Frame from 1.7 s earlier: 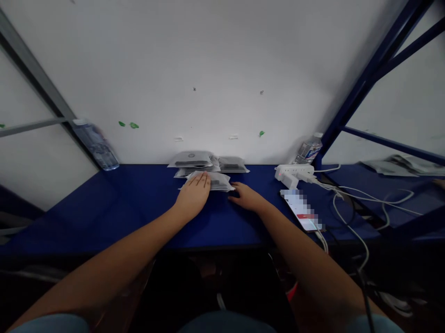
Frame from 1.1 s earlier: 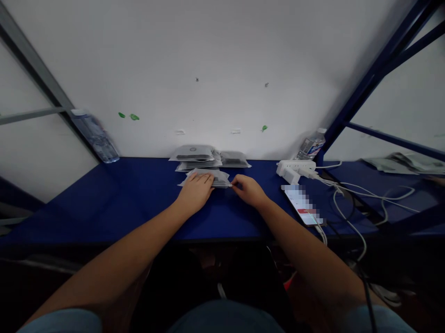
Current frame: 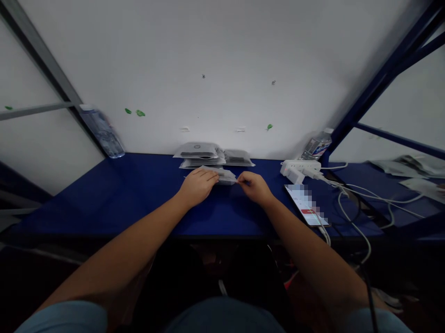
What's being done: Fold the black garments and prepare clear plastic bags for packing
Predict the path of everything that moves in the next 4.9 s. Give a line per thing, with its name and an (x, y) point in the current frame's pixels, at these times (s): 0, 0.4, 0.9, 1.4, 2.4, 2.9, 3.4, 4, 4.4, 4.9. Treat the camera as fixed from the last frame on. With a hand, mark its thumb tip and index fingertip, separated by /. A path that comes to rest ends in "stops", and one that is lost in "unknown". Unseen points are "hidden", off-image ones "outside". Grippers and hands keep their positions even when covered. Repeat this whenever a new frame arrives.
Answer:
frosted plastic zip bag: (216, 175) (219, 173) (222, 173) (222, 173) (224, 179) (226, 181) (224, 182) (210, 184) (207, 184) (204, 192)
left hand: (217, 181)/(221, 179) (208, 178)/(212, 177) (204, 178)/(205, 180) (203, 180)/(202, 180) (220, 195)/(215, 198) (211, 194)/(221, 173) (199, 186)/(212, 170) (181, 186)/(195, 174) (188, 188)/(202, 172) (210, 178)/(212, 171)
right hand: (238, 181)/(239, 186) (244, 178)/(246, 181) (247, 174)/(248, 178) (247, 174)/(250, 177) (229, 194)/(220, 182) (234, 191)/(219, 185) (238, 190)/(219, 185) (242, 193)/(219, 189) (234, 197)/(213, 186) (241, 196)/(217, 194)

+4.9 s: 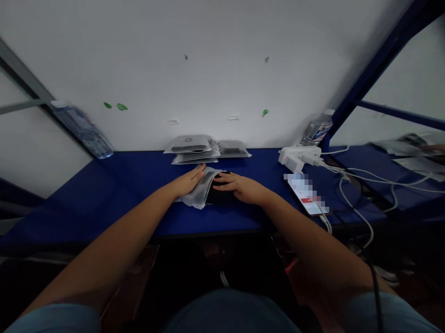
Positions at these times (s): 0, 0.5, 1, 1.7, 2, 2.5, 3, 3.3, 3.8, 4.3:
frosted plastic zip bag: (198, 188) (202, 187) (202, 186) (204, 185) (194, 186) (179, 184) (158, 184) (141, 189) stops
black garment: (220, 190) (228, 185) (232, 183) (240, 171) (231, 179) (221, 182) (207, 182) (205, 181) (200, 183) (199, 182)
left hand: (204, 172)/(205, 165) (206, 177)/(205, 168) (204, 174)/(204, 167) (204, 175)/(201, 166) (195, 179)/(188, 169) (206, 191)/(201, 175) (180, 190)/(180, 175) (178, 189)/(180, 174) (185, 185)/(190, 173) (190, 190)/(190, 172)
right hand: (238, 189)/(212, 189) (250, 185)/(226, 183) (243, 175)/(234, 169) (250, 168)/(245, 162) (239, 177)/(237, 165) (217, 196)/(217, 172) (198, 193)/(205, 172) (194, 194)/(199, 175) (189, 197)/(192, 174) (196, 181)/(194, 172)

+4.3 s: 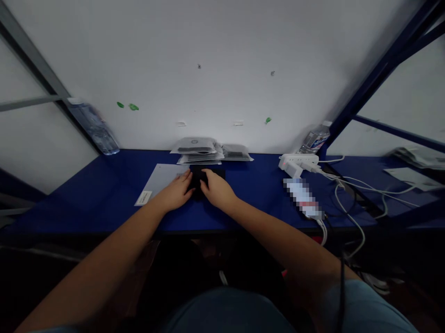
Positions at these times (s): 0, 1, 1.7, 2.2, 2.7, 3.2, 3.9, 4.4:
black garment: (204, 182) (212, 183) (213, 183) (220, 183) (220, 181) stops
left hand: (194, 189)/(195, 173) (198, 186)/(198, 180) (201, 194)/(204, 181) (200, 191)/(204, 180) (203, 183)/(204, 172) (201, 177)/(206, 170) (202, 172)/(203, 171) (198, 169)/(202, 167)
right hand: (202, 181)/(200, 172) (222, 194)/(227, 178) (240, 177)/(240, 175) (240, 187)/(238, 172) (234, 175)/(235, 173) (233, 176)/(232, 171) (237, 172)/(235, 170) (238, 170)/(236, 168)

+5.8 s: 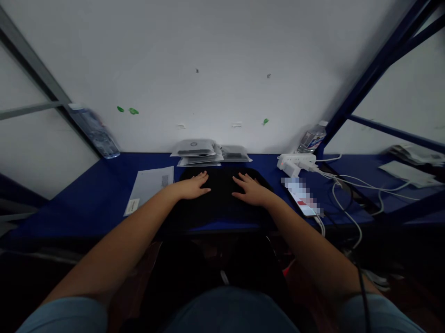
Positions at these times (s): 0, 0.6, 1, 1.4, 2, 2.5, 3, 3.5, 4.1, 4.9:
black garment: (218, 197) (220, 195) (225, 196) (225, 197) (225, 197) (225, 198) (226, 199) (231, 198) stops
frosted plastic bag with dark garment inside: (193, 146) (193, 146) (193, 146) (193, 146) (193, 146) (193, 146) (193, 146) (192, 148) (192, 147) (208, 171)

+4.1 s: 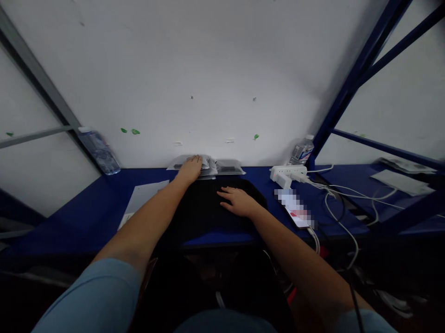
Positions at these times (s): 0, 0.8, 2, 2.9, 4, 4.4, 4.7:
frosted plastic bag with dark garment inside: (188, 163) (201, 185) (200, 187) (203, 187) (208, 186) (209, 185) (213, 184)
left hand: (198, 168)/(201, 158) (221, 195)/(229, 185) (224, 194)/(228, 188) (223, 194)/(227, 192) (221, 190)/(221, 192) (217, 190)/(218, 192) (214, 189)/(214, 189)
right hand: (221, 204)/(217, 193) (222, 200)/(223, 198) (228, 193)/(227, 199) (226, 192)/(228, 197) (229, 189)/(231, 195) (230, 187)/(234, 194) (233, 186)/(237, 191)

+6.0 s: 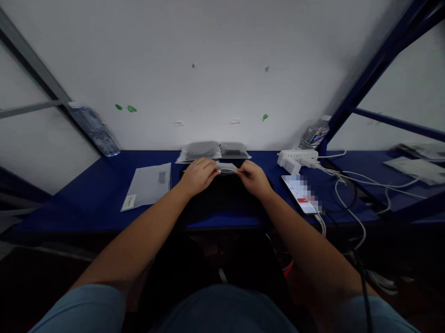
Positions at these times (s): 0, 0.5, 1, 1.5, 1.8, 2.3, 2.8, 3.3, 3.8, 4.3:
left hand: (220, 172)/(218, 171) (220, 171)/(219, 170) (219, 172)/(216, 172) (222, 176)/(219, 174) (224, 176)/(220, 176) (223, 179)/(220, 181) (225, 175)/(221, 174) stops
right hand: (236, 171)/(241, 177) (237, 171)/(242, 177) (235, 173)/(239, 180) (229, 181)/(225, 172) (228, 177)/(227, 178) (228, 180)/(223, 180) (228, 178)/(225, 179) stops

